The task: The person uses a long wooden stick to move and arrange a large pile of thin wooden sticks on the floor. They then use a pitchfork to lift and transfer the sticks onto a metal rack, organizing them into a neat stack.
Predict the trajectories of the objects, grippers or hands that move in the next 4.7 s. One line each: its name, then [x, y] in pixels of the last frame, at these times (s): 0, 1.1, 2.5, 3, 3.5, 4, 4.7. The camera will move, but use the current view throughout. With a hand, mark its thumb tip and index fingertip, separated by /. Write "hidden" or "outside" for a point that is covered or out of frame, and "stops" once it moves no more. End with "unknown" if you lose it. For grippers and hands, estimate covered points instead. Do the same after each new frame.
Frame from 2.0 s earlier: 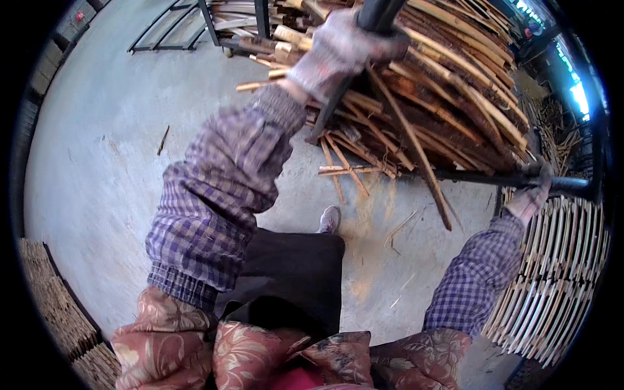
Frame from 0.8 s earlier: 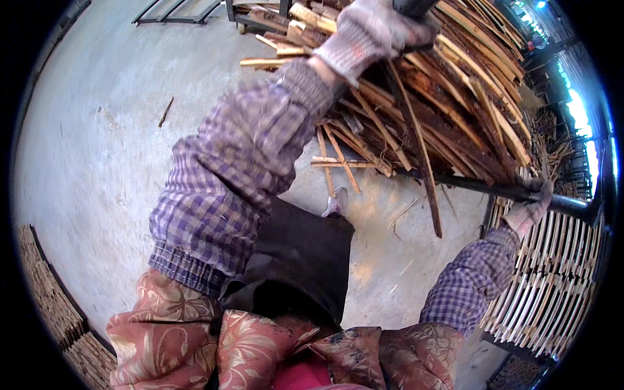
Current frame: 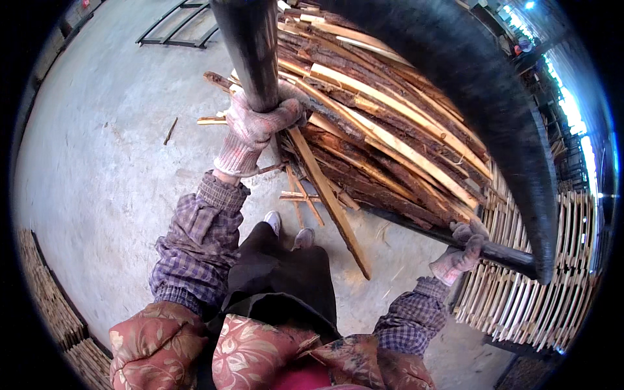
black metal cart loaded with wooden sticks: [380, 136] [364, 131] [353, 128] [282, 142] [237, 119] [230, 191] [361, 171]
long flat stick with dark bark edge: [330, 200] [309, 151] [255, 242] [241, 205] [115, 153] [160, 278] [179, 241]
left hand: [298, 106]/[300, 100] [335, 103]/[329, 87] [209, 98]/[216, 96] [256, 88]/[261, 79] [95, 188]/[95, 163] [115, 119]/[126, 103] [111, 108]/[118, 100]
right hand: [481, 239]/[477, 223] [491, 249]/[484, 237] [454, 285]/[453, 280] [487, 292]/[494, 265] [446, 367]/[455, 350] [447, 336]/[454, 313] [337, 365]/[351, 361]

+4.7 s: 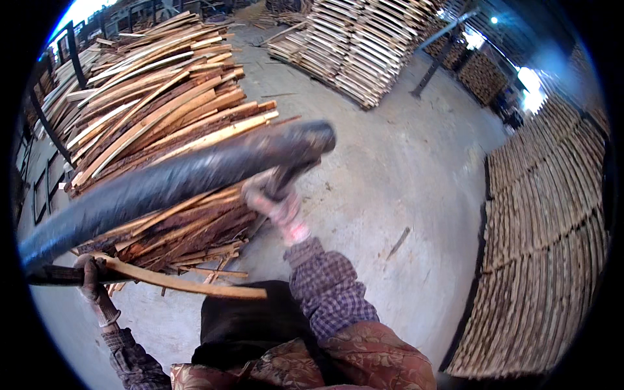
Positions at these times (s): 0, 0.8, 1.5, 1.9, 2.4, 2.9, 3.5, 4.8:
black metal cart loaded with wooden sticks: [166, 146] [158, 162] [182, 163] [189, 228] [136, 256] [116, 219] [120, 255] [101, 250]
long flat stick with dark bark edge: [180, 283] [161, 308] [153, 311] [178, 309] [174, 319] [125, 305] [136, 338] [65, 288]
left hand: [90, 262]/[88, 258] [73, 280]/[73, 268] [64, 288]/[62, 277] [79, 296]/[75, 286] [100, 295]/[98, 288] [137, 309]/[123, 288] [120, 321]/[109, 297] [80, 299]/[71, 288]
right hand: [250, 197]/[252, 190] [210, 256]/[214, 238] [226, 252]/[230, 234] [251, 245]/[245, 231] [263, 208]/[262, 196] [310, 175]/[305, 175] [303, 171]/[296, 160] [310, 209]/[308, 184]

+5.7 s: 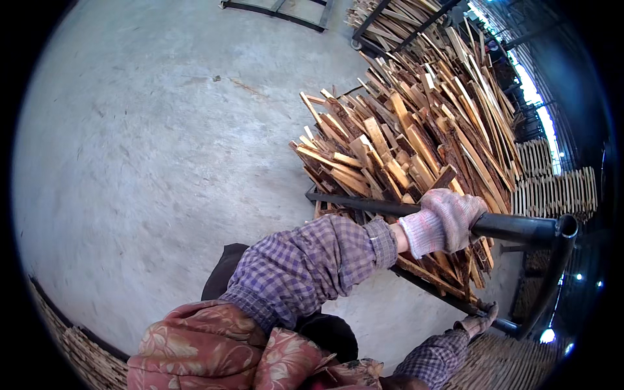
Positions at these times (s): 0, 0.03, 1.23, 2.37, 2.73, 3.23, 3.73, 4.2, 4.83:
black metal cart loaded with wooden sticks: [409, 166] [409, 166] [442, 226] [445, 233] [442, 232] [459, 217] [472, 226] [465, 221] [465, 221]
long flat stick with dark bark edge: [444, 180] [443, 180] [420, 222] [416, 197] [426, 198] [437, 199] [464, 207] [455, 205] [373, 211]
broad golden wooden slat: hidden hidden [448, 299] [429, 289] [388, 322] [432, 320] [470, 370] [503, 250] hidden
left hand: [471, 235]/[472, 224] [471, 233]/[473, 221] [467, 195]/[473, 170] [418, 155]/[449, 155] [433, 159]/[466, 158] [494, 180]/[499, 159] [492, 169]/[501, 152] [453, 175]/[463, 142] [368, 205]/[361, 204]
right hand: [497, 307]/[493, 305] [497, 307]/[493, 305] [492, 308]/[490, 314] [408, 272]/[407, 291] [348, 311]/[356, 326] [360, 349]/[387, 363] [430, 386]/outside [499, 295]/[513, 292] [385, 331]/[398, 327]

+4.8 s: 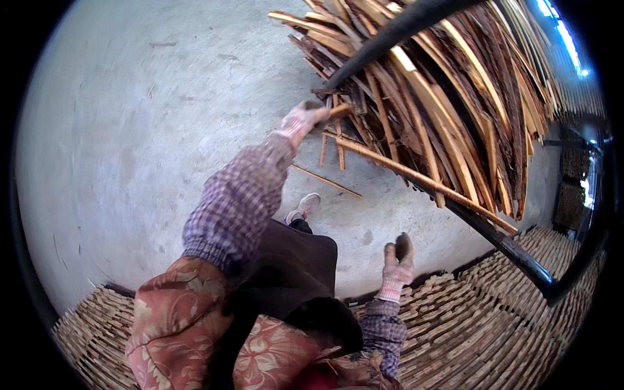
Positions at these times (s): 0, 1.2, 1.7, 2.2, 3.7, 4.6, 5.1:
long flat stick with dark bark edge: [336, 111] [302, 158] [295, 159] [263, 177] [257, 204] [259, 198] [252, 199]
thin pale wooden stick: [327, 180] [295, 167] [290, 164] [253, 173] [251, 186] [256, 180] [252, 184]
curved brown wooden stick: [419, 178] [419, 178] [419, 178] [419, 178] [260, 190] [264, 190] [259, 193]
knotty tan wooden stick: hidden [304, 136] [304, 136] [304, 136] [304, 136] [347, 119] [346, 124]
left hand: [321, 110]/[318, 110] [260, 191]/[261, 192] [270, 186]/[271, 189] [247, 183]/[260, 179] [260, 201]/[265, 200] [267, 195]/[271, 197] [258, 195]/[266, 199]
right hand: [392, 245]/[407, 235] [318, 186]/[331, 170] [309, 187]/[316, 180] [246, 161]/[249, 156] [254, 175]/[260, 173] [341, 154]/[351, 154] [336, 159]/[346, 162]

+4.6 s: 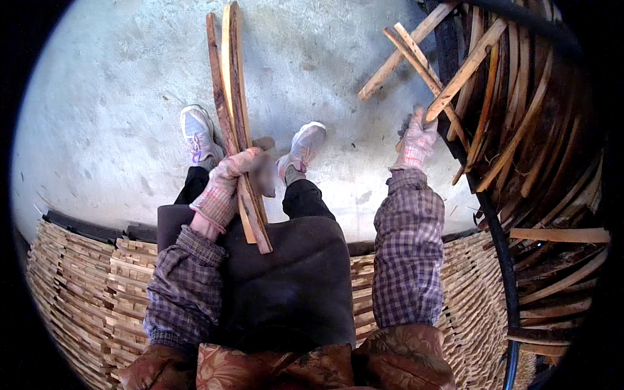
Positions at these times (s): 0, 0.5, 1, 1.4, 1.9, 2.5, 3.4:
long flat stick with dark bark edge: [230, 136] [216, 140] [227, 139] [228, 138] [218, 144] [210, 143] [221, 120]
thin pale wooden stick: [232, 117] [220, 126] [230, 120] [232, 120] hidden hidden [239, 107]
knotty tan wooden stick: [466, 70] [445, 66] [353, 103] [259, 125] [275, 105] [247, 124] [231, 119]
flat pale brown wooden stick: [405, 51] [405, 51] [405, 51] [405, 51] [398, 59] [349, 167] [216, 117]
left hand: [252, 155]/[259, 151] [231, 156]/[246, 158] [246, 154]/[255, 150] [250, 152]/[264, 141] [233, 156]/[252, 141] [222, 149]/[245, 133] [220, 147]/[249, 129]
right hand: [414, 109]/[424, 113] [390, 100]/[397, 110] [329, 181]/[340, 174] [291, 185]/[296, 172] [370, 68]/[381, 80] [329, 227]/[334, 231] [370, 118]/[366, 112]

